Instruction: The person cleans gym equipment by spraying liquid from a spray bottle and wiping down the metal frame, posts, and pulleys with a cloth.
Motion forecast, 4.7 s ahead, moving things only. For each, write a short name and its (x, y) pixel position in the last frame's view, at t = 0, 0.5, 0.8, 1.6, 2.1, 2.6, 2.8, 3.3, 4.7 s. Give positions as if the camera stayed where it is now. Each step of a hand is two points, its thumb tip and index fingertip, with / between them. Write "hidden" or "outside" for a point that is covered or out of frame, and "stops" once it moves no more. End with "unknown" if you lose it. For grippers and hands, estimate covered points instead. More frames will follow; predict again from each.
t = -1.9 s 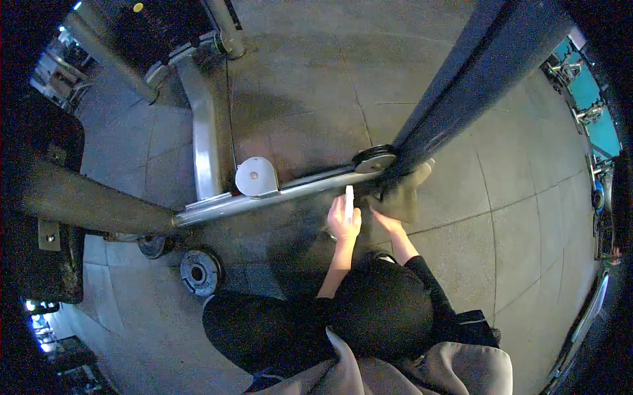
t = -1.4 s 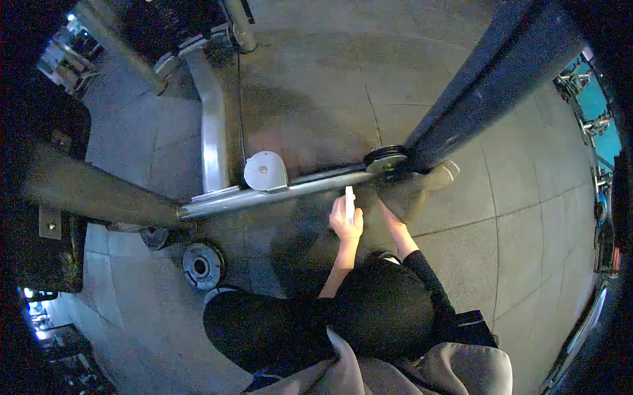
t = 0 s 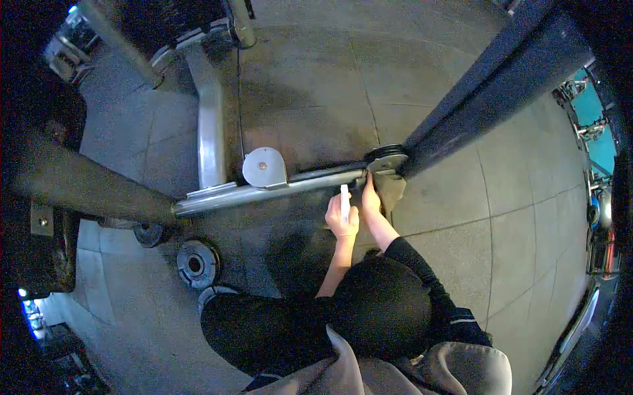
spray bottle with white nozzle: (344, 205) (348, 205) (352, 206) (354, 205) (355, 204) (357, 188) (396, 154) (428, 112) (378, 171)
olive-grey cloth: (390, 189) (391, 190) (390, 189) (411, 196) (417, 173) (476, 196) (488, 186) (505, 158) (444, 173)
left hand: (352, 207)/(348, 196) (356, 206)/(351, 195) (358, 207)/(354, 195) (361, 207)/(358, 196) (361, 206)/(358, 195) (364, 192)/(363, 179) (406, 163)/(411, 145) (444, 116)/(444, 111) (396, 161)/(399, 156)
right hand: (367, 171)/(364, 188) (363, 173)/(359, 187) (369, 175)/(366, 184) (390, 191)/(390, 188) (400, 162)/(427, 150) (444, 189)/(468, 175) (460, 178)/(485, 168) (475, 168)/(500, 145) (423, 160)/(448, 142)

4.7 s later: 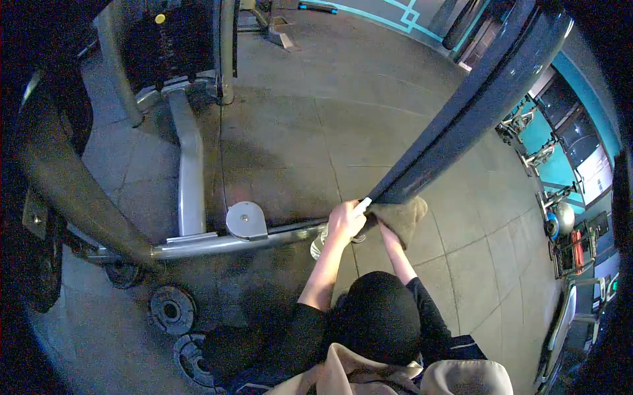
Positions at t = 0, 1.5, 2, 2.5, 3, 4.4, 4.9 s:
spray bottle with white nozzle: (346, 221) (335, 208) (342, 209) (337, 213) (338, 214) (339, 216) (348, 254)
olive-grey cloth: (401, 217) (452, 159) (400, 209) (425, 187) (516, 84) (394, 222) (399, 246)
left hand: (361, 213)/(362, 208) (347, 203)/(347, 196) (351, 204)/(352, 197) (343, 213)/(346, 207) (342, 218)/(346, 206) (343, 221)/(347, 207) (355, 252)/(355, 247)
right hand: (383, 209)/(403, 193) (426, 218)/(438, 207) (368, 179)/(381, 168) (409, 196)/(423, 185) (522, 81)/(513, 72) (394, 211)/(388, 205) (413, 251)/(406, 245)

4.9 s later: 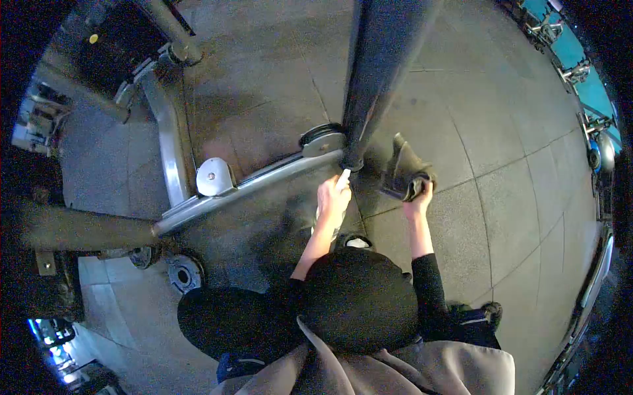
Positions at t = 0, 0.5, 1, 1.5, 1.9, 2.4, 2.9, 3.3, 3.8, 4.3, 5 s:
spray bottle with white nozzle: (336, 190) (333, 197) (328, 191) (325, 204) (326, 210) (325, 209) (330, 203) (327, 196) (328, 198) stops
olive-grey cloth: (408, 172) (410, 185) (404, 185) (366, 165) (375, 161) (371, 164) (381, 159) (370, 167) (372, 165) (375, 164) (384, 158)
left hand: (344, 187)/(345, 180) (350, 188)/(349, 174) (340, 185)/(336, 182) (331, 206)/(326, 188) (333, 208)/(331, 196) (332, 209)/(329, 196) (337, 202)/(333, 191) (338, 195)/(333, 185) (339, 198)/(333, 187) stops
right hand: (426, 178)/(416, 171) (419, 187)/(413, 184) (395, 188)/(395, 190) (346, 164)/(361, 148) (368, 159)/(370, 152) (355, 167)/(365, 154) (370, 158)/(375, 149) (351, 171)/(363, 154) unknown

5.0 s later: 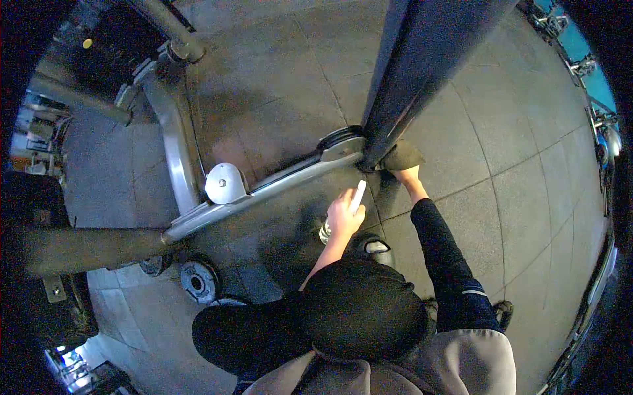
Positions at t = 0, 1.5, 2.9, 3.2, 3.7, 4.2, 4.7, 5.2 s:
olive-grey cloth: (402, 157) (426, 181) (435, 204) (395, 204) (398, 203) (391, 205) stops
right hand: (389, 157)/(394, 147) (438, 219)/(446, 207) (452, 170)/(445, 171) (387, 177)/(392, 158) (375, 184)/(377, 174) (359, 184)/(360, 169) (362, 187)/(371, 176) (367, 189)/(369, 172)

